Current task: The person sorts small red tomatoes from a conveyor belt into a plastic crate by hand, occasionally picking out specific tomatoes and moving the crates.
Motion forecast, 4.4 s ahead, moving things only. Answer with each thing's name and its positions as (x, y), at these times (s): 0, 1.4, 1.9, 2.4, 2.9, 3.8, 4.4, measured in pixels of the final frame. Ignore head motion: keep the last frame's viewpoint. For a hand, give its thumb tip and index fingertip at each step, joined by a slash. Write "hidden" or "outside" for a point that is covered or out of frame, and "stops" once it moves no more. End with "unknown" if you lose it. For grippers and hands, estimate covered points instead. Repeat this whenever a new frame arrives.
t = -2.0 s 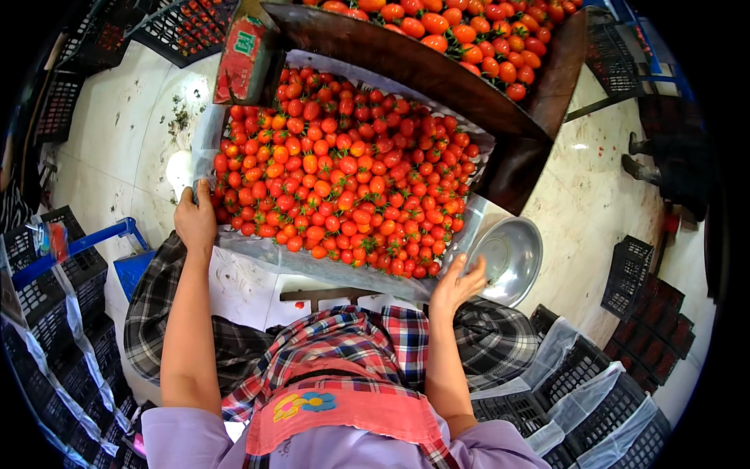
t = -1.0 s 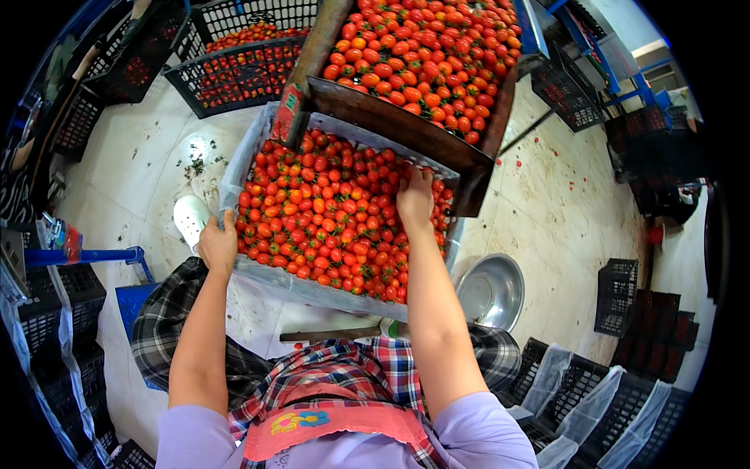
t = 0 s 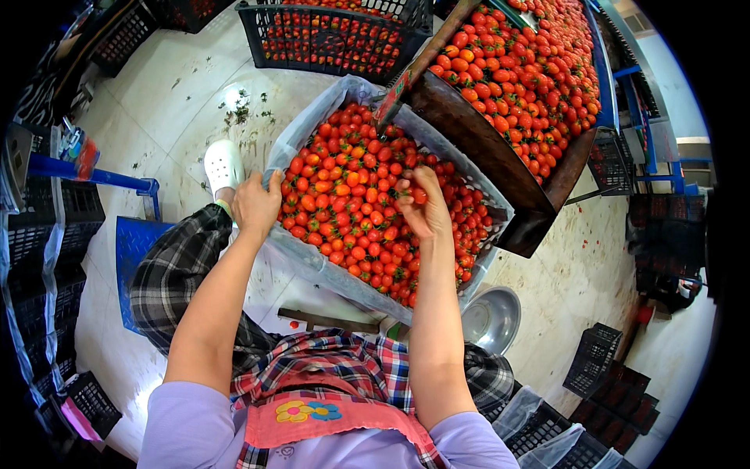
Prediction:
handful of red tomatoes: (415, 195) (383, 324) (387, 317) (381, 336) (384, 338) (436, 349) (385, 285)
left hand: (277, 173)/(260, 186) (351, 152)/(348, 142) (354, 178)/(355, 178) (349, 223)/(341, 215) (382, 222)/(373, 212) (441, 249)/(444, 237) (355, 263)/(374, 258)
right hand: (415, 172)/(416, 169) (386, 301)/(375, 298) (391, 299)/(382, 294) (383, 319)/(373, 314) (387, 322)/(376, 316) (437, 335)/(431, 331) (412, 286)/(405, 271)

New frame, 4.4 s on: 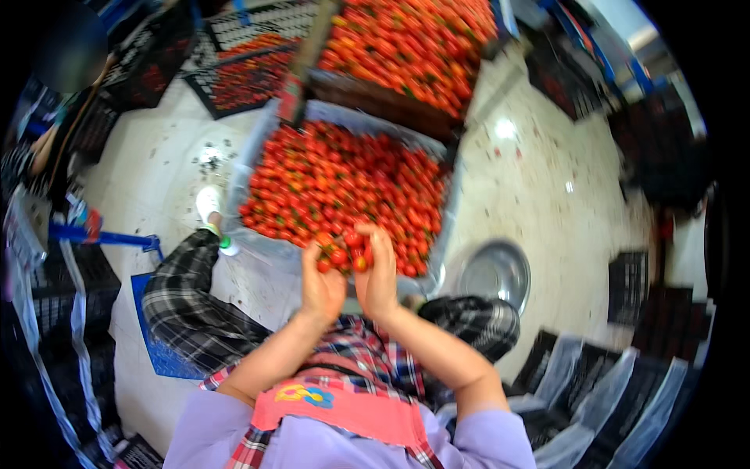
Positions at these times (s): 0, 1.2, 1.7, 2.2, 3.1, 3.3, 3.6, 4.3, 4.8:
lined crate full of tomatoes: (343, 193) (343, 185) (340, 186) (348, 199) (290, 220) (292, 216) (295, 211) (318, 207) (315, 216)
blue platform scale: (145, 299) (145, 299) (145, 299) (145, 299) (145, 299) (145, 299) (145, 299) (163, 316) (164, 283)
left hand: (311, 240)/(330, 233) (174, 214)/(178, 209) (231, 205)/(214, 196) (238, 221)/(241, 208) (207, 287)/(202, 279) (210, 286)/(205, 276) (213, 284)/(206, 278) (194, 356)/(196, 360) (203, 346)/(197, 351)
right hand: (365, 244)/(357, 234) (435, 238)/(451, 240) (430, 238)/(443, 244) (445, 238)/(447, 244) (342, 211)/(354, 198) (348, 208)/(360, 196) (281, 135)/(283, 142) (380, 197)/(410, 202) (372, 201)/(405, 204)

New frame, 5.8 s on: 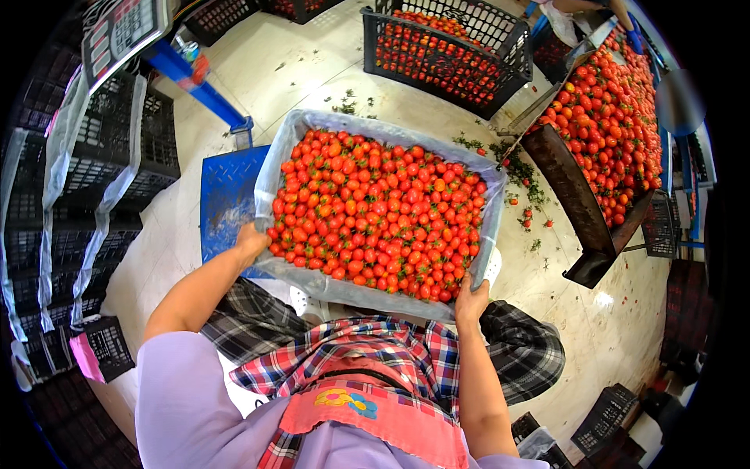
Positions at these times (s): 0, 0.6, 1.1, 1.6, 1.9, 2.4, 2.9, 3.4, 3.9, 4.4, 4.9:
lined crate full of tomatoes: (375, 213) (353, 210) (348, 206) (296, 204) (295, 199) (285, 201) (259, 204) (254, 198) (234, 201) stops
few small red tomatoes: hidden hidden hidden hidden hidden hidden hidden hidden (216, 155) (374, 247) hidden
left hand: (269, 239)/(270, 226) (270, 243)/(275, 223) (257, 242)/(258, 218) (211, 239)/(209, 224) (215, 240)/(212, 227) (186, 252)/(183, 246) (164, 252)/(151, 249) (195, 171)/(190, 149) (219, 163)/(216, 148) (368, 261)/(369, 233) (276, 272)/(274, 246)
right hand: (466, 273)/(475, 278) (479, 275)/(485, 271) (470, 269)/(477, 260) (427, 233)/(434, 232) (438, 189)/(449, 202) (404, 178)/(417, 202) (345, 181)/(361, 196) (341, 184)/(356, 199) (426, 215)/(426, 223) (385, 231)/(378, 208) (485, 48)/(472, 48)

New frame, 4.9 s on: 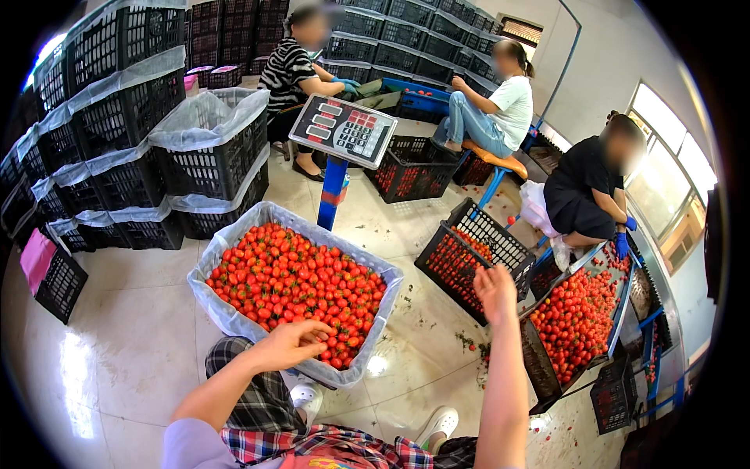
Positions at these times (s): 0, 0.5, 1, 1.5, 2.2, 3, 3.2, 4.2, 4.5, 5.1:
empty black crate with white liner: hidden hidden hidden hidden hidden hidden hidden (479, 388) (460, 384) (443, 388)
left hand: (323, 347)/(328, 331) (244, 305)/(244, 295) (374, 311)/(386, 299) (438, 367)/(449, 364) (429, 421)/(440, 419) outside outside (412, 377)/(398, 376) (421, 381)/(410, 386) (393, 407)/(391, 408)
right hand: (502, 265)/(494, 264) (494, 375)/(488, 380) (487, 450)/(474, 448) outside unknown

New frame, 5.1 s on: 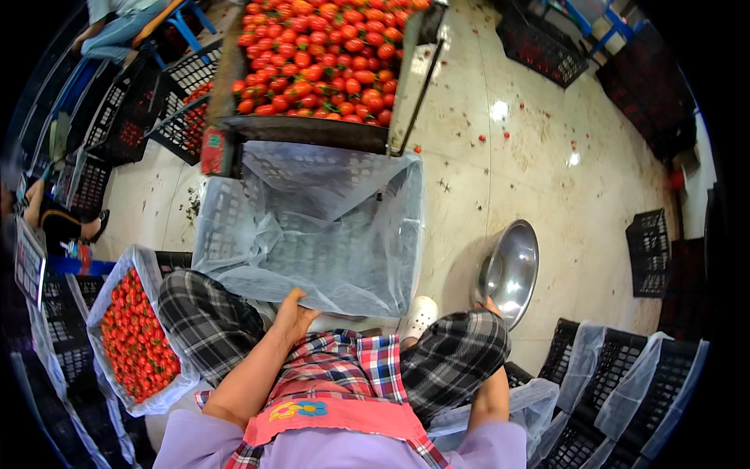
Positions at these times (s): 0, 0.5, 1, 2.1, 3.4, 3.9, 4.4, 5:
empty black crate with white liner: (312, 230) (278, 231) stops
steel bowl: (509, 274) (456, 310) (310, 247) (286, 232) stops
left hand: (304, 288)/(311, 284) (307, 297)/(322, 294) (240, 230)/(242, 222) (271, 235)/(272, 221) (284, 166)/(278, 143) (285, 165)/(284, 137) (302, 201)/(294, 177) (314, 249)/(320, 237)
right hand: (469, 309)/(481, 300) (493, 441)/(491, 427) (336, 323)/(334, 315) (452, 127)/(432, 131) (337, 183)/(359, 152) (345, 185)/(361, 158) (326, 184)/(340, 158) (321, 183)/(335, 159)

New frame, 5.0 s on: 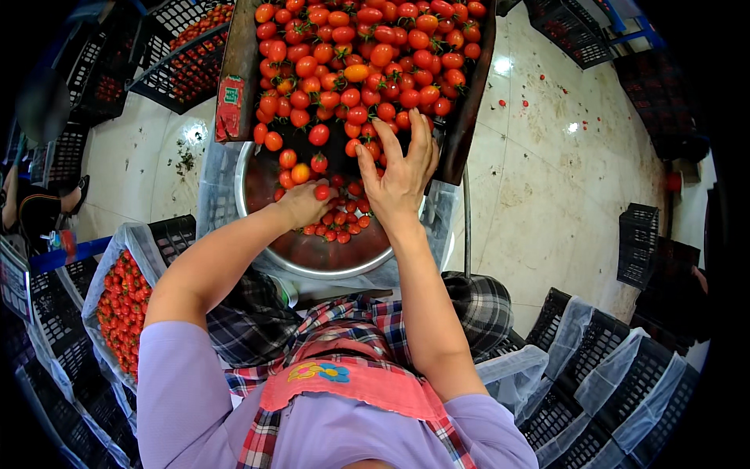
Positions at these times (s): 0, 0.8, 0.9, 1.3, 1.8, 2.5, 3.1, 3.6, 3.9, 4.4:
pair of orange-red tomatoes: hidden hidden hidden hidden (287, 86) outside hidden hidden hidden hidden
single red tomato: hidden hidden hidden hidden hidden hidden (284, 46) outside hidden hidden
left hand: (330, 211)/(336, 197) (345, 239)/(344, 237) (362, 212)/(360, 210) (358, 102)/(352, 78) (290, 98)/(288, 95) outside (288, 77)/(294, 45) outside (405, 107)/(412, 76) (331, 73)/(323, 33)
right hand: (360, 149)/(379, 122) (361, 151)/(378, 126) (364, 151)/(381, 126) (364, 151)/(380, 126) (361, 151)/(378, 125) (362, 155)/(378, 129) (357, 153)/(371, 126) (357, 154)/(375, 125) (384, 147)/(422, 119) (373, 151)/(390, 124)

